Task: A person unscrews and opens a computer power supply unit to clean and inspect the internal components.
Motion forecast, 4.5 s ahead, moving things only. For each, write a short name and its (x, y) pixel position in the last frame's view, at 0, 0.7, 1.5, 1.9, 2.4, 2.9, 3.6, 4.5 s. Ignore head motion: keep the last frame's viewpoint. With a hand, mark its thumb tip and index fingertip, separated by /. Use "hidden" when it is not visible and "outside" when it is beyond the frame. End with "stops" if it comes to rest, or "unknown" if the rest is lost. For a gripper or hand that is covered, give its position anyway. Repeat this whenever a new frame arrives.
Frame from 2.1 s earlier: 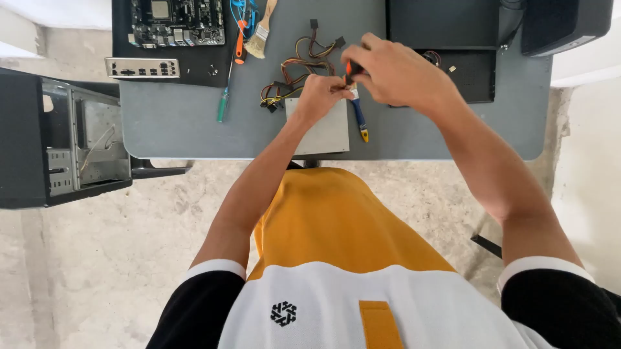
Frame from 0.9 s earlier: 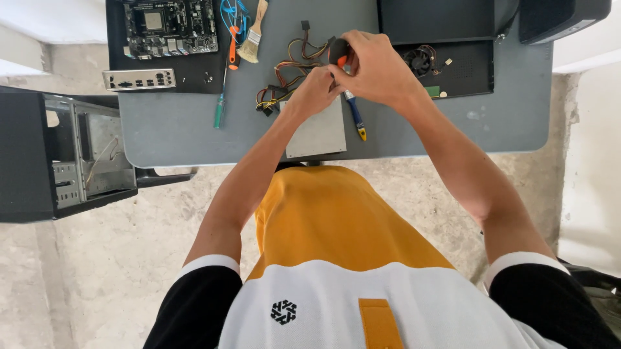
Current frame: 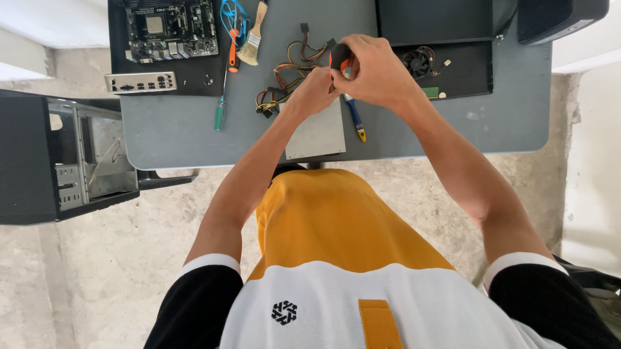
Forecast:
black and orange screwdriver: (342, 64) (339, 69) (347, 75) (352, 62) (347, 67) (344, 68) (368, 72) (453, 76)
left hand: (344, 84)/(332, 90) (342, 88)/(341, 85) (333, 88)/(332, 100) (346, 86)/(323, 85) (339, 89)/(328, 97) (340, 89)/(341, 94) (336, 96)/(338, 98) (234, 102)/(235, 99)
right hand: (336, 72)/(342, 64) (369, 77)/(349, 38) (337, 85)/(332, 82) (334, 76)/(346, 61) (332, 81)/(335, 66) (339, 81)/(338, 74) (356, 87)/(352, 74) (419, 92)/(428, 82)

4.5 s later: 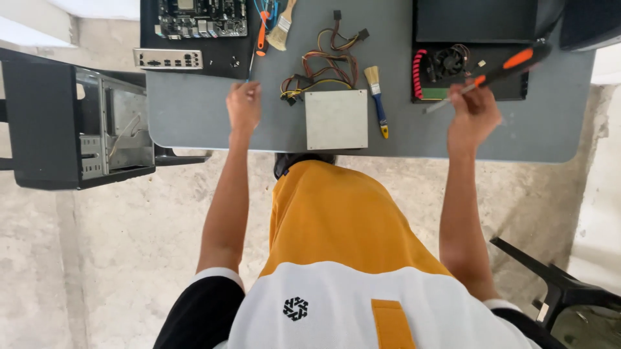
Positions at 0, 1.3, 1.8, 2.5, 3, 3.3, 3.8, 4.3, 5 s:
black and orange screwdriver: (490, 78) (331, 66) (333, 64) (324, 64) (322, 67) (309, 61) (319, 62) stops
left hand: (258, 85)/(259, 83) (322, 98)/(316, 77) (323, 98)/(317, 77) (316, 86)/(321, 79) (320, 83)/(318, 88) (312, 70)/(319, 76) (313, 73)/(300, 80) (315, 84)/(318, 80) (320, 87)/(310, 73)
right hand: (451, 92)/(463, 82) (313, 69)/(320, 68) (313, 70)/(320, 67) (296, 58)/(322, 57) (338, 57)/(317, 65) (335, 57)/(294, 72) (298, 74)/(308, 72) (305, 77)/(311, 69) (306, 74)/(311, 74)

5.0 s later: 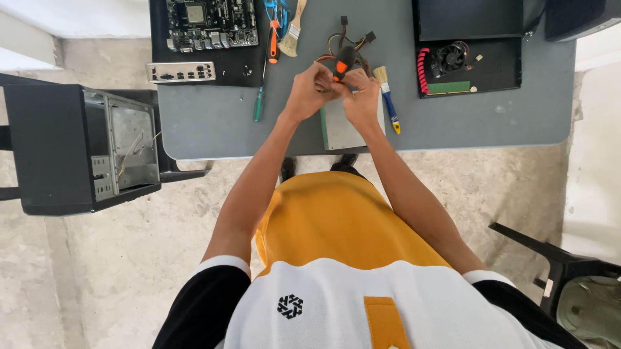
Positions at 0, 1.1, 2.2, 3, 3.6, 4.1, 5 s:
black and orange screwdriver: (341, 70) (341, 56) (387, 72) (444, 118) (430, 118) (424, 119) (416, 122)
grey power supply unit with cables: (353, 119) (353, 119) (353, 119) (353, 116) (366, 108) (369, 109) (371, 111)
left hand: (342, 92)/(331, 80) (343, 89)/(335, 86) (305, 89)/(304, 86) (348, 149)/(336, 104) (376, 135)/(376, 111) stops
right hand: (329, 80)/(333, 81) (327, 78)/(338, 69) (369, 78)/(377, 73) (419, 116)/(424, 112) (412, 120)/(417, 119) (411, 123)/(410, 123) (406, 127)/(405, 125)

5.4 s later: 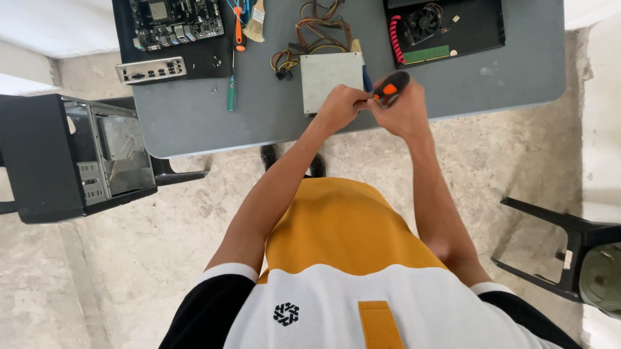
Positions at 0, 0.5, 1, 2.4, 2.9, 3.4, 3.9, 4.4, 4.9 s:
black and orange screwdriver: (384, 92) (383, 81) (372, 85) (368, 84) (378, 77) (379, 84) (392, 90) (375, 79) (377, 76)
left hand: (373, 101)/(376, 101) (374, 101)/(373, 104) (379, 96)/(377, 102) (369, 102)/(368, 100) (368, 101)/(365, 103) (370, 102)/(368, 98) (372, 108)/(374, 89) (369, 101)/(362, 97) (366, 106)/(362, 95)
right hand: (371, 98)/(377, 91) (371, 85)/(398, 81) (376, 90)/(388, 104) (362, 93)/(364, 88) (360, 91)/(366, 80) (358, 95)/(369, 87) (359, 96)/(365, 86) (359, 94)/(367, 85) (362, 91)/(364, 84)

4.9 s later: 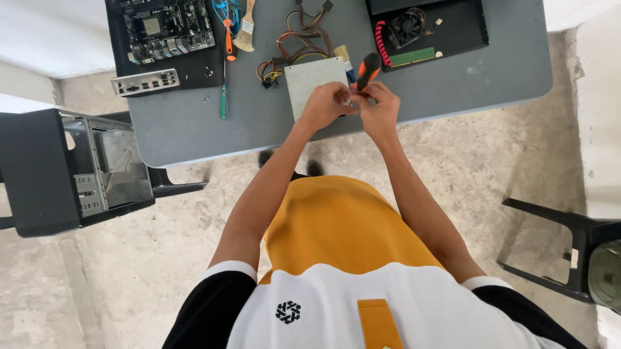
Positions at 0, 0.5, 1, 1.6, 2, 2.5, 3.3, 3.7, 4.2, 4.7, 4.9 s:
black and orange screwdriver: (364, 78) (372, 74) (401, 70) (349, 86) (321, 95) (310, 103) (309, 87) (296, 93) (305, 90) (308, 92) (310, 91)
left hand: (356, 108)/(352, 97) (351, 116)/(350, 108) (303, 96)/(304, 97) (276, 112)/(262, 92) (307, 120)/(300, 99) (310, 115)/(309, 107) (317, 111)/(305, 124) (309, 113)/(306, 90) (309, 101)/(293, 112) (309, 107)/(309, 101) (309, 105)/(305, 105)
right hand: (350, 93)/(351, 86) (357, 91)/(356, 83) (375, 84)/(379, 75) (323, 96)/(329, 94) (306, 102)/(307, 102) (301, 110)/(302, 109) (291, 81)/(321, 92) (319, 85)/(313, 105) (296, 115)/(307, 77) (303, 104)/(298, 98) (295, 116)/(303, 96)

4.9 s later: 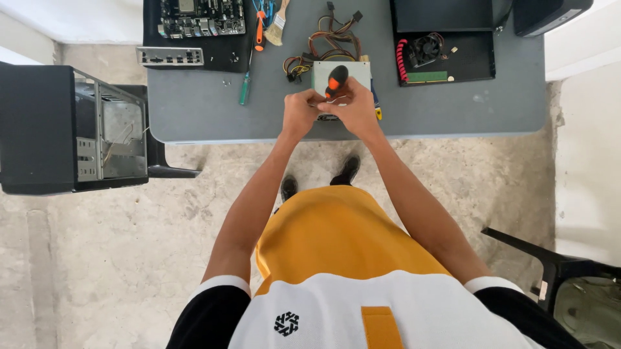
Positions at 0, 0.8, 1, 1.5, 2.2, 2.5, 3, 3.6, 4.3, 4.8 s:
left hand: (329, 101)/(324, 100) (320, 117)/(323, 103) (325, 118)/(324, 99) (320, 117)/(320, 104) (320, 115)/(318, 102) (319, 114)/(318, 101) (321, 113)/(320, 104) stops
right hand: (318, 106)/(329, 89) (321, 102)/(326, 94) (324, 102)/(329, 91) (317, 105)/(321, 95) (318, 105)/(320, 97) (320, 105)/(325, 100) (321, 104)/(325, 100) (323, 100)/(326, 99) (318, 100)/(320, 91) (323, 94)/(317, 95)

